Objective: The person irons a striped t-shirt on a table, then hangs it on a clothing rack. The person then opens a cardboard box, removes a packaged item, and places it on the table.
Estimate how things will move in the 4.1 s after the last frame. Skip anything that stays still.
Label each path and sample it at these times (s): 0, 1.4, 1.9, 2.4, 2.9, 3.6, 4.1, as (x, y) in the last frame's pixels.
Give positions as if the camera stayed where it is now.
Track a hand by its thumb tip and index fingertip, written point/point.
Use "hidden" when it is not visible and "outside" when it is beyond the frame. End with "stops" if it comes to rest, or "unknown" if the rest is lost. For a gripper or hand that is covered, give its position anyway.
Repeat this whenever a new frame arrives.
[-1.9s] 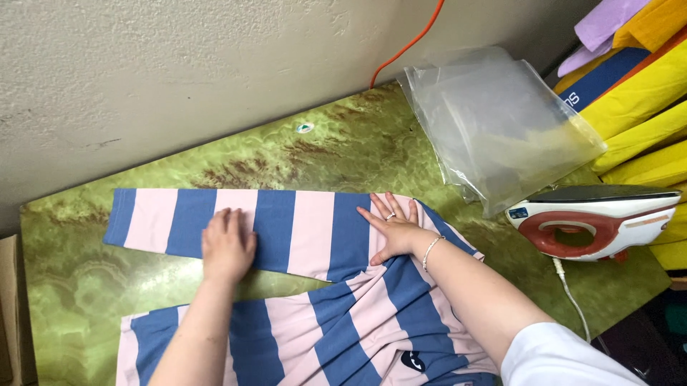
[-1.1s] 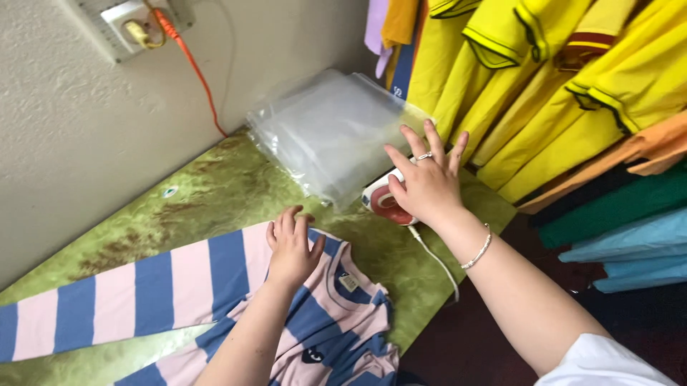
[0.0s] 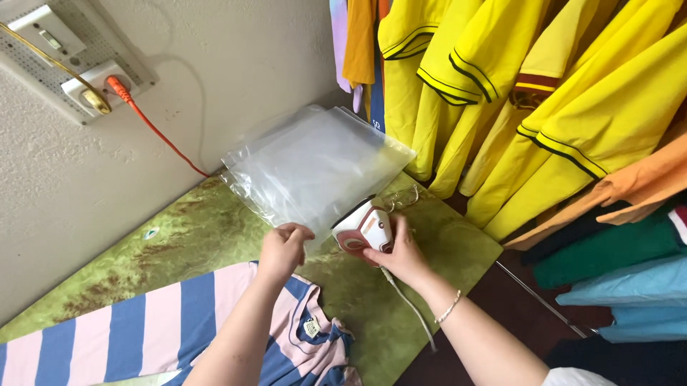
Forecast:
pink and blue striped t-shirt: (215, 338) outside outside outside outside outside outside
red and white iron: (363, 228) (194, 325) (206, 325) (195, 312) (211, 273) (184, 315) (182, 321)
left hand: (304, 234)/(314, 239) outside/(203, 370) (218, 376)/(213, 366) (218, 373)/(217, 368) (221, 376)/(217, 369) (256, 340)/(256, 315) (254, 338)/(259, 321)
right hand: (365, 253)/(389, 221) (186, 338)/(185, 323) (196, 328)/(174, 319) (184, 319)/(168, 305) (201, 269)/(195, 256) (182, 303)/(155, 313) (162, 309)/(151, 321)

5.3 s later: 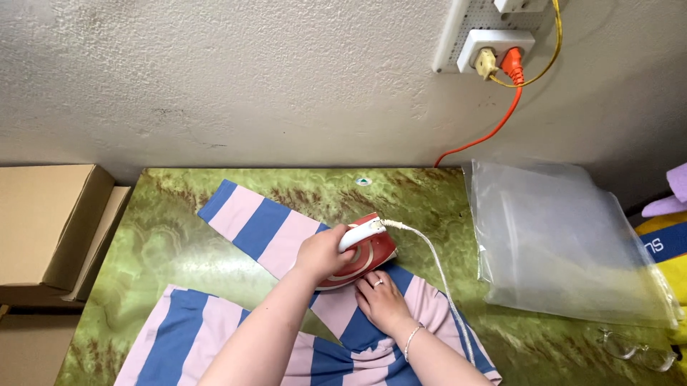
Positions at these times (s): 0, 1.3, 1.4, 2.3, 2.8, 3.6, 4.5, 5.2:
pink and blue striped t-shirt: (311, 343) (340, 295) (339, 294) (338, 320) (322, 333) (433, 324) stops
red and white iron: (352, 253) (231, 204) (230, 203) (213, 193) (204, 192) (310, 245) outside outside
left hand: (352, 251)/(345, 239) (227, 199)/(219, 194) (225, 197)/(218, 194) (205, 184)/(192, 183) (196, 184)/(184, 180) (311, 255)/(321, 222) outside outside
right hand: (356, 293)/(357, 284) (329, 254)/(341, 228) (332, 249)/(352, 234) (328, 255)/(337, 233) (327, 254)/(336, 232) (335, 268)/(341, 234) outside outside

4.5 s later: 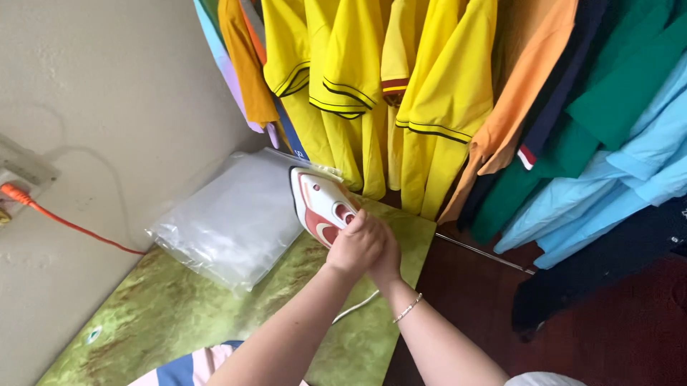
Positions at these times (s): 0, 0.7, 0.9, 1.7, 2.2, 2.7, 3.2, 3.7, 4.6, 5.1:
pink and blue striped t-shirt: (193, 370) (193, 370) (193, 370) (193, 370) outside outside outside outside outside outside
red and white iron: (325, 209) (354, 213) (354, 214) (356, 222) stops
left hand: (374, 235)/(376, 226) (379, 253)/(383, 241) (375, 258)/(384, 243) (265, 304)/(266, 277) outside outside outside outside outside outside
right hand: (360, 247)/(366, 224) (361, 255)/(378, 242) (361, 257)/(381, 247) (328, 269)/(349, 259) outside (265, 365)/(265, 370) (325, 352)/(327, 343) (281, 377)/(276, 347) (169, 304)/(150, 272) (278, 330)/(276, 309)

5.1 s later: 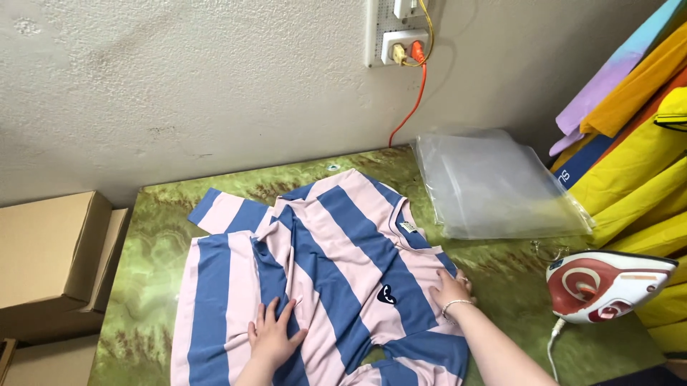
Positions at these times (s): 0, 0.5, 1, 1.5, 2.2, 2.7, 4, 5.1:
pink and blue striped t-shirt: (317, 289) (277, 285) (290, 286) (314, 295) outside hidden hidden hidden
left hand: (306, 331)/(293, 301) (335, 281)/(342, 287) (344, 288)/(344, 278) (299, 239)/(293, 231) unknown
right hand: (432, 287)/(438, 271) (334, 306)/(329, 300) (373, 265)/(371, 267) (440, 197)/(441, 199) (77, 255)/(61, 266) unknown

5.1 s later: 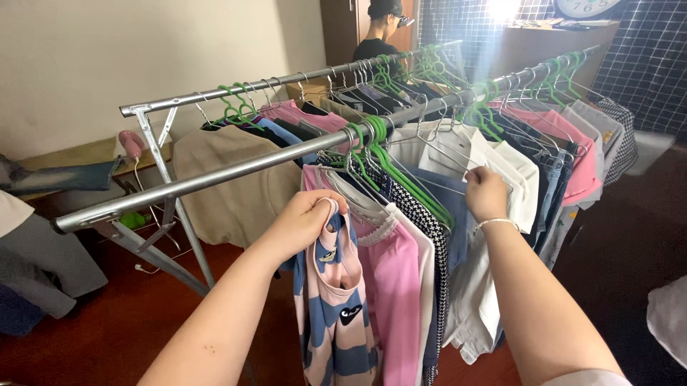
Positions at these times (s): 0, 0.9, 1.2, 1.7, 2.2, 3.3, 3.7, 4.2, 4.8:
pink and blue striped t-shirt: (335, 306) (333, 289) (337, 286) (343, 284) (357, 283) (378, 254) (381, 250) stops
silver wire hanger: (442, 163) (425, 171) (425, 163) (444, 157) (437, 166) (422, 191) (421, 194) (425, 190) (428, 187)
left hand: (326, 210)/(347, 216) (318, 213)/(343, 213) (317, 212)/(343, 213) (321, 216)/(346, 216) (337, 217)/(360, 217) (417, 172)/(410, 184) (411, 177)/(406, 191) (410, 178)/(408, 191) (420, 173)/(415, 183)
right hand: (472, 174)/(468, 176) (462, 187)/(459, 185) (471, 170)/(467, 171) (515, 143)/(510, 145) (480, 178)/(474, 182) (438, 171)/(429, 179) (428, 194)/(437, 191) (458, 183)/(461, 184) (422, 149)/(412, 165)

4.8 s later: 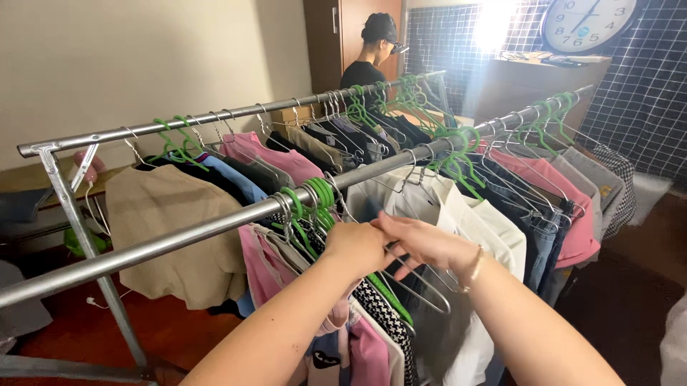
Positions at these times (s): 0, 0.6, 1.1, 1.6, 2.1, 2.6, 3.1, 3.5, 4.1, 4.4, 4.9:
pink and blue striped t-shirt: (327, 348) (314, 345) (280, 363) outside outside outside outside outside outside outside outside
silver wire hanger: (386, 263) (393, 252) (468, 294) (445, 373) (320, 383) (291, 385) (231, 342) (180, 319) (145, 309) (122, 337) (80, 337)
left hand: (376, 243)/(372, 253) (339, 233)/(352, 197) (274, 252)/(281, 260) (228, 274)/(236, 276) (193, 340)/(247, 308) (136, 325)/(166, 301) (175, 307)/(184, 299) (104, 297)/(140, 282) (73, 306)/(113, 286) (29, 318)/(86, 293) outside/(36, 296)
right hand: (377, 216)/(370, 229) (400, 231)/(394, 222) (525, 321)/(514, 333) outside outside outside outside outside/(338, 384) (398, 352)/(392, 308) (359, 349)/(334, 349) outside

